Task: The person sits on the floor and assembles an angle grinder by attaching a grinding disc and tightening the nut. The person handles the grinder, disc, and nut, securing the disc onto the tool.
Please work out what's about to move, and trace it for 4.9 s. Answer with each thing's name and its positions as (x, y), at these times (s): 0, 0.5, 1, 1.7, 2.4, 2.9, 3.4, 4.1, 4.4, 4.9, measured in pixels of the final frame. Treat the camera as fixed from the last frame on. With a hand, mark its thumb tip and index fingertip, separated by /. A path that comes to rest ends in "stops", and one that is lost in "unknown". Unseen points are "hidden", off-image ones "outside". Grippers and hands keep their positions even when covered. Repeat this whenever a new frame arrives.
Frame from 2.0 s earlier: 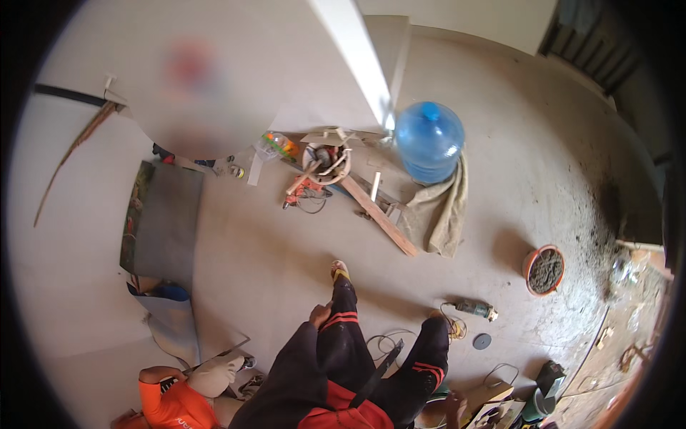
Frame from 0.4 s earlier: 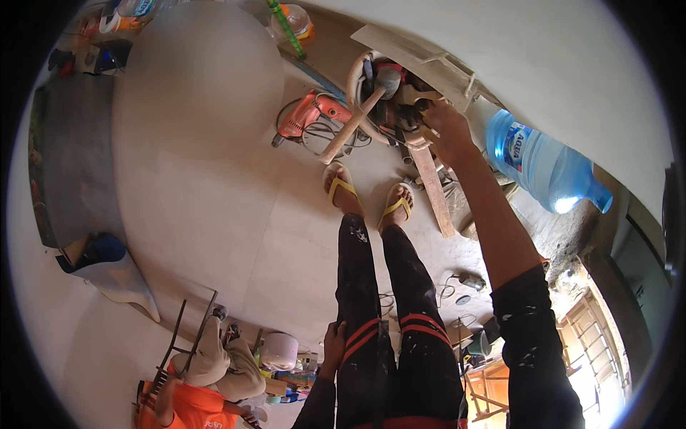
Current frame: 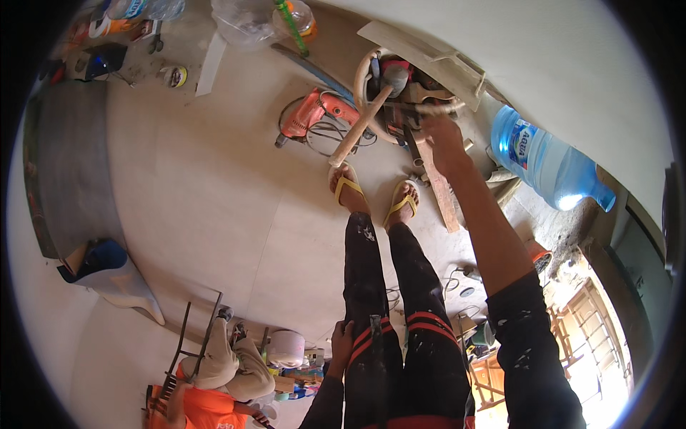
hammer with white pipe handle: (462, 155) (462, 155) (462, 155) (462, 155) (474, 199) (554, 330) (546, 369) (548, 380) (537, 410) (526, 418)
dark metal chisel-like tool: (412, 145) (410, 142) (431, 170) (408, 159) (408, 159) hidden hidden hidden hidden hidden
left hand: (351, 323)/(350, 323) (344, 322)/(342, 321) (339, 320)/(336, 318) (328, 322)/(321, 318) (332, 328)/(323, 326) (440, 341)/(443, 317) (508, 368)/(501, 366) (536, 363)/(534, 357) (553, 378)/(552, 375) (563, 320)/(563, 315)
right hand: (414, 129)/(417, 129) (408, 157)/(415, 162) (431, 195)/(435, 199) (457, 174)/(460, 172) (461, 189)/(467, 187) (531, 307)/(541, 306) (533, 397)/(533, 383) (534, 386)/(533, 378) (524, 403)/(526, 400) (517, 413)/(517, 411)

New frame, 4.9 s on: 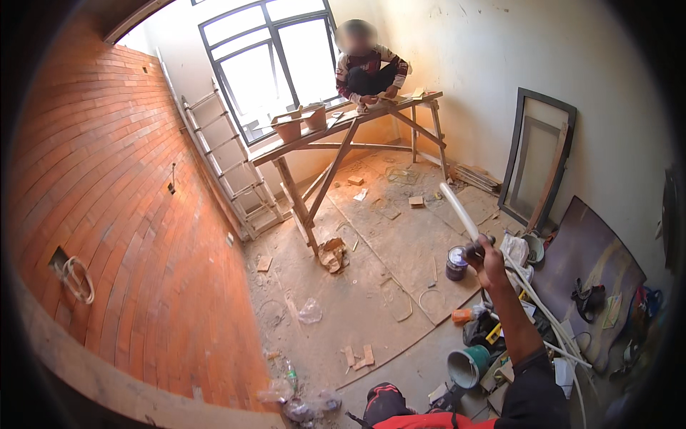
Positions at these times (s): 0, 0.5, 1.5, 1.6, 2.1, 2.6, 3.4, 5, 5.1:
hammer with white pipe handle: (464, 218) (397, 114) (351, 79) (351, 79) hidden hidden hidden hidden hidden
left hand: (335, 421)/(333, 424) (334, 343)/(337, 346) (328, 292)/(330, 296) (326, 284)/(327, 289) (318, 279)/(322, 279) (394, 222)/(394, 224) (407, 400)/(410, 404) unknown
right hand: (482, 237)/(479, 242) (410, 119)/(408, 123) (388, 105)/(388, 108) (390, 121)/(389, 124) (413, 363)/(414, 370) (309, 340)/(307, 343) (312, 428)/outside unknown

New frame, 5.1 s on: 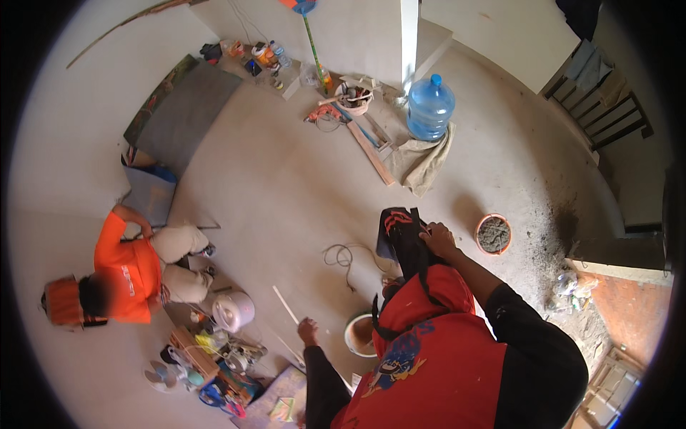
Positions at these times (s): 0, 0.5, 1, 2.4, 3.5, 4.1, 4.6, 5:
black grinding disc: (429, 287) (429, 287) (429, 287) (439, 291) (434, 268) (432, 266) (441, 265) (439, 267)
left hand: (312, 318)/(312, 313) (330, 218)/(330, 221) (362, 161)/(350, 161) (440, 265)/(457, 263) (431, 259)/(444, 258) (428, 258)/(443, 260) (434, 259)/(446, 259) (434, 261)/(444, 262)
right hand: (424, 236)/(432, 231) (407, 209)/(412, 207) (382, 266)/(390, 272) (434, 290)/(445, 299) (432, 263)/(440, 280) (431, 261)/(440, 277) (440, 262)/(445, 279) (439, 276)/(441, 280)

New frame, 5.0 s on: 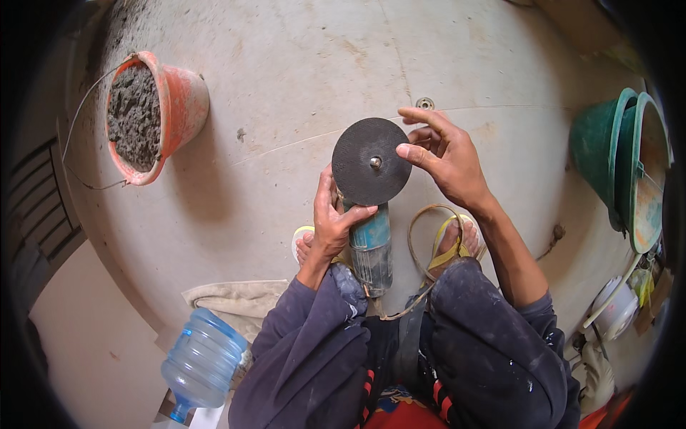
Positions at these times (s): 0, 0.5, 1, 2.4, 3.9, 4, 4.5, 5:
round metal lock nut: (424, 104) (424, 104) (424, 104) (424, 104) (424, 104) (424, 104) (424, 104) (438, 108)
left hand: (375, 207)/(347, 159) (379, 211)/(364, 165) (373, 213)/(363, 173) (368, 210)/(357, 172) (369, 210)/(358, 172) (368, 210)/(357, 171) (362, 212)/(356, 177) (368, 211)/(357, 170)
right hand: (397, 155)/(399, 123) (408, 145)/(404, 136) (401, 146)/(396, 137) (401, 148)/(398, 143) (401, 147)/(399, 144) (404, 145)/(401, 143) (433, 122)/(438, 100) (436, 122)/(440, 103)

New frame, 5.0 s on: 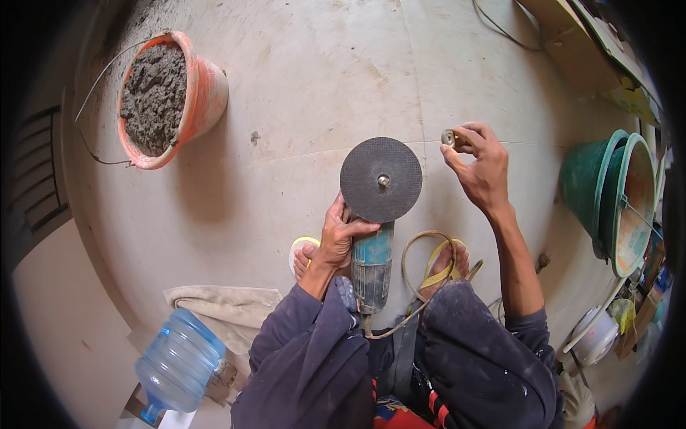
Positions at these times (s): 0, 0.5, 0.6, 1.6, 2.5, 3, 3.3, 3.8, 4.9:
teal angle grinder: (372, 251) (372, 252) (371, 251) (371, 237) (371, 238) (370, 238) (370, 238) (369, 239) (364, 240)
black grinding disc: (381, 180) (380, 180) (376, 179) (450, 158) stops
round metal lock nut: (449, 138) (442, 158) (443, 162) hidden hidden hidden hidden hidden (482, 181)
left hand: (373, 227)/(365, 187) (374, 229)/(365, 187) (372, 230)/(364, 188) (378, 231)/(356, 173) (375, 232)/(356, 174) (375, 233)/(356, 174) (375, 233)/(357, 175) (374, 233)/(357, 176) (362, 232)/(345, 176)
right hand: (446, 151)/(451, 134) (443, 171)/(441, 152) (450, 172)/(442, 153) (471, 160)/(462, 160) (392, 203)/(405, 174) (388, 202)/(394, 175) (387, 205)/(393, 175) (387, 205)/(391, 175) (478, 185)/(484, 172)

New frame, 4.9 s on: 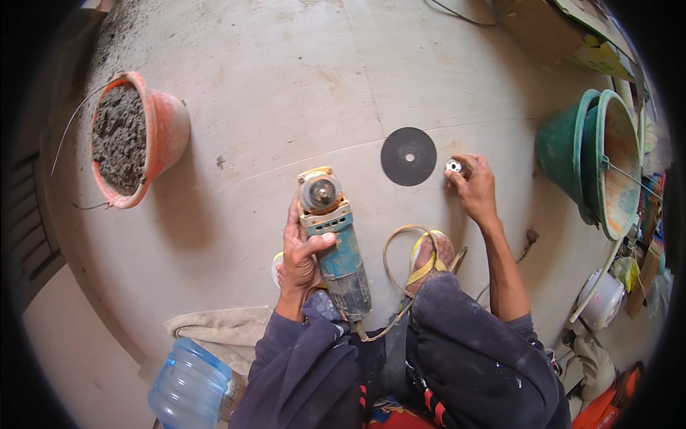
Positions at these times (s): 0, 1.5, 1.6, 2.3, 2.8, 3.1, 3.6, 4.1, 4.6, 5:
teal angle grinder: (337, 247) (342, 263) stops
black grinding disc: (408, 157) (334, 202) (327, 204) (321, 196) (321, 199) (322, 196) (323, 196) (333, 190) (330, 193) (332, 199)
left hand: (332, 240)/(310, 187) (337, 233)/(315, 184) (337, 232)/(318, 186) (337, 240)/(321, 193) (339, 238)/(322, 192) (338, 239)/(322, 191) (338, 240)/(321, 192) (340, 244)/(322, 204) (336, 244)/(321, 208) (341, 246)/(327, 207)
right hand: (449, 172)/(454, 158) (347, 240)/(325, 150) (342, 239)/(314, 155) (337, 227)/(315, 143) (336, 230)/(315, 149) (337, 229)/(316, 148) (335, 232)/(324, 144) (408, 156)/(404, 136) (432, 168)/(426, 159) (354, 193)/(352, 174)

